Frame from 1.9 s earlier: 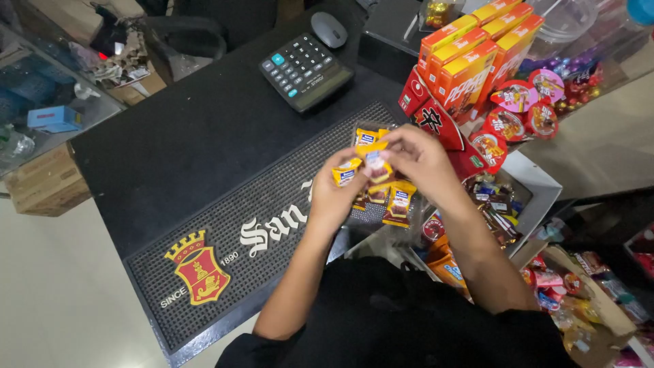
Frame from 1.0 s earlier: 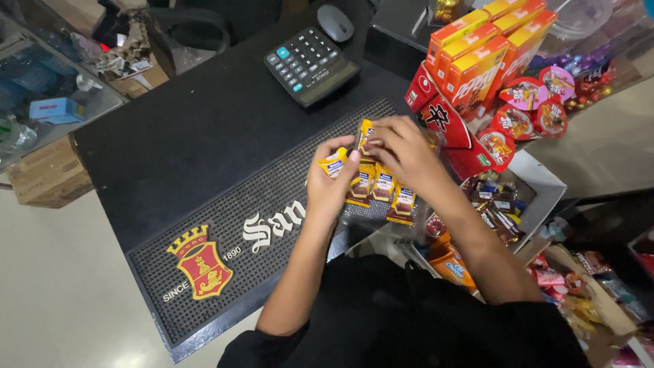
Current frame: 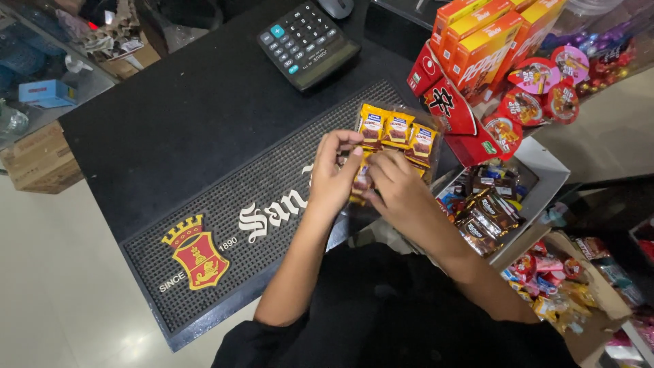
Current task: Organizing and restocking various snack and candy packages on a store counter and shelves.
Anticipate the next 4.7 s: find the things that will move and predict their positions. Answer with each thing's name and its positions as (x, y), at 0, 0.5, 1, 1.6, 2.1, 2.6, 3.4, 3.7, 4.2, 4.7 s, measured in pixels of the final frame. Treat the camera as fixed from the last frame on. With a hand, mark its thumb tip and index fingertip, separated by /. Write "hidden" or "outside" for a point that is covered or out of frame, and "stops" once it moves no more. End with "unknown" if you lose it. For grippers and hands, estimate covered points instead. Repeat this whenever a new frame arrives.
yellow cake snack packet: (363, 176) (365, 170) (366, 160) (354, 151) stops
left hand: (360, 150)/(358, 139) (362, 151)/(359, 140) (368, 184)/(377, 153) (395, 197)/(401, 166) (404, 197)/(412, 166) (408, 190)/(411, 151) (570, 267)/(588, 252) (497, 275)/(507, 270) (513, 294)/(523, 293) (497, 295)/(494, 288)
right hand: (367, 196)/(365, 168) (360, 193)/(360, 157) (391, 192)/(400, 161) (409, 188)/(418, 167) (425, 150)/(423, 129) (423, 176)/(428, 145) (551, 267)/(557, 260) (499, 320)/(512, 316) (496, 302)/(522, 309) (489, 305)/(499, 305)

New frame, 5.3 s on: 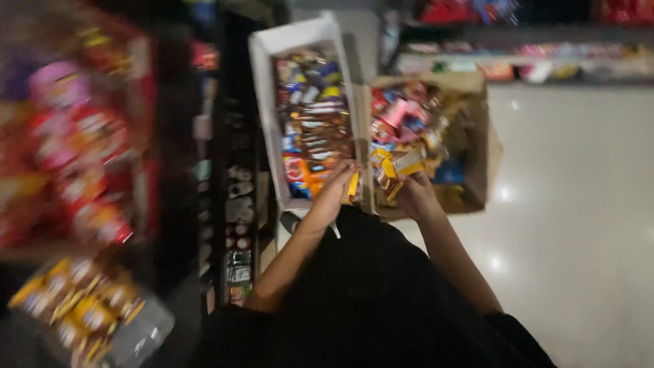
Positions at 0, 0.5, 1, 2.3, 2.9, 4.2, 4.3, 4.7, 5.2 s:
yellow cake snack packet: (407, 164) (251, 256) (117, 305) (78, 362) (94, 349) (69, 339) stops
yellow cake snack packet: (354, 184) (219, 231) (58, 350) outside outside outside outside (90, 367) (77, 357)
yellow cake snack packet: hidden (222, 259) outside outside outside outside outside outside outside
left hand: (351, 166)/(360, 168) (195, 275)/(194, 233) outside outside outside outside outside outside outside
right hand: (400, 176)/(392, 160) (215, 298)/(193, 283) outside/(33, 356) outside outside outside outside outside outside

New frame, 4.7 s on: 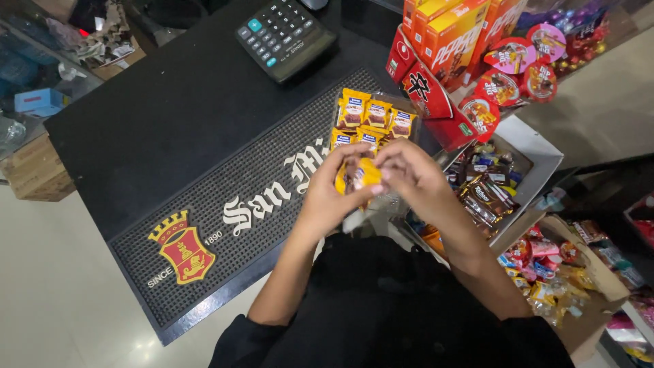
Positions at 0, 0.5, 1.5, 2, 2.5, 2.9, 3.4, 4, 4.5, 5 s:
yellow cake snack packet: (363, 176) (379, 163) (339, 184) stops
yellow cake snack packet: (341, 180) (305, 180) (300, 167) (362, 183) stops
left hand: (382, 192)/(369, 149) (337, 176)/(328, 157) (312, 154)/(310, 143) (347, 164)/(345, 138) (349, 185)/(350, 167) (361, 187)/(360, 176) (454, 195)/(457, 183) (525, 288)/(537, 278) (507, 291)/(512, 283) (509, 289)/(507, 282)
right hand: (383, 175)/(379, 163) (390, 164)/(389, 154) (346, 185)/(338, 169) (362, 194)/(371, 156) (374, 182)/(377, 164) (386, 180)/(385, 165) (452, 201)/(456, 190) (543, 318)/(550, 317) (514, 308)/(539, 310) (493, 299)/(507, 301)

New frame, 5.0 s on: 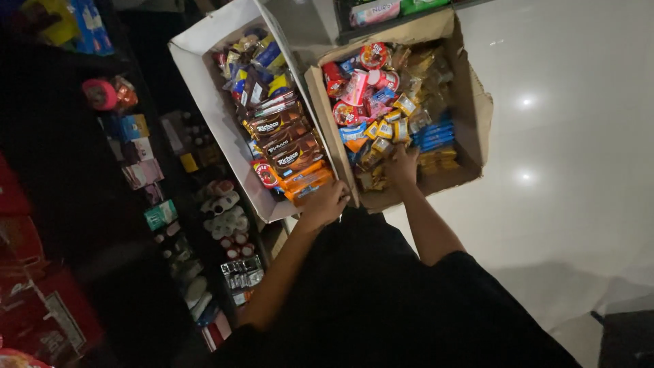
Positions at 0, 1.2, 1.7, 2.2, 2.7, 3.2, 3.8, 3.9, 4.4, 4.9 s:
yellow cake snack packet: hidden (162, 327) outside outside outside outside outside outside outside outside
left hand: (349, 198)/(345, 192) outside outside outside outside outside outside outside outside outside
right hand: (386, 163)/(396, 147) outside outside outside outside outside outside outside outside outside

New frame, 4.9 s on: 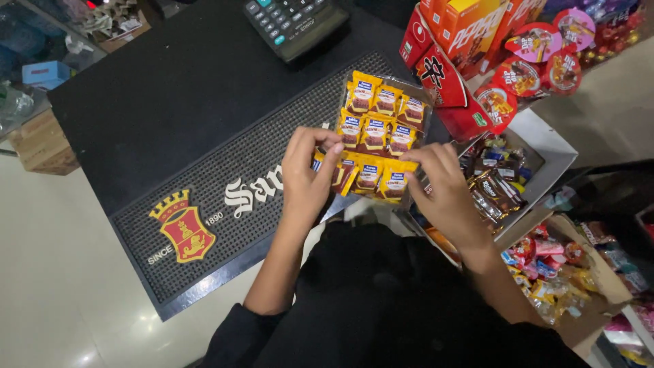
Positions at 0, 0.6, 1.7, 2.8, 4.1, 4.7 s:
yellow cake snack packet: (395, 180) (397, 178) (406, 153) stops
yellow cake snack packet: (345, 176) (369, 187) (372, 158) stops
left hand: (340, 146)/(334, 141) (386, 181)/(382, 133) (360, 173)/(363, 144) (490, 208)/(502, 190) (505, 279)/(516, 269) (508, 278)/(512, 269)
right hand: (407, 174)/(406, 156) (398, 179)/(407, 152) (403, 170)/(421, 146) (501, 204)/(512, 188) (475, 281)/(489, 276) (474, 294)/(482, 292)

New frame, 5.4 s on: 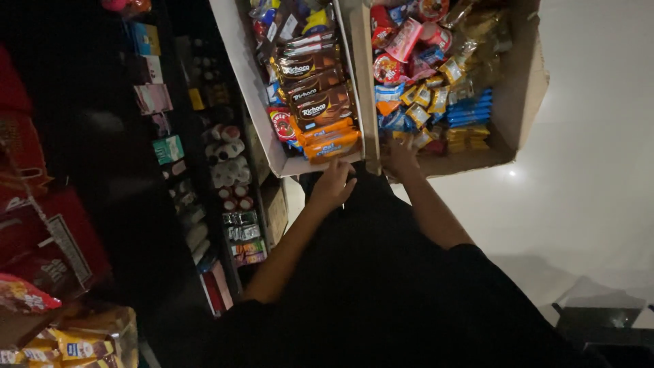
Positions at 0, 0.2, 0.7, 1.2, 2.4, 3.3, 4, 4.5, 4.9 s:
bunch of yellow snack packets: hidden hidden hidden hidden (300, 200) outside outside outside outside
clear plastic tray: (80, 342) (80, 342) (80, 342) (80, 342) (80, 342) outside outside stops
left hand: (357, 181)/(351, 170) (357, 179)/(351, 169) (360, 171)/(354, 164) (356, 174)/(352, 156) (279, 196)/(275, 180) outside outside outside outside
right hand: (380, 159)/(387, 134) (383, 154)/(383, 139) (398, 158)/(403, 145) (375, 131)/(415, 107) (312, 227)/(302, 189) outside outside outside outside

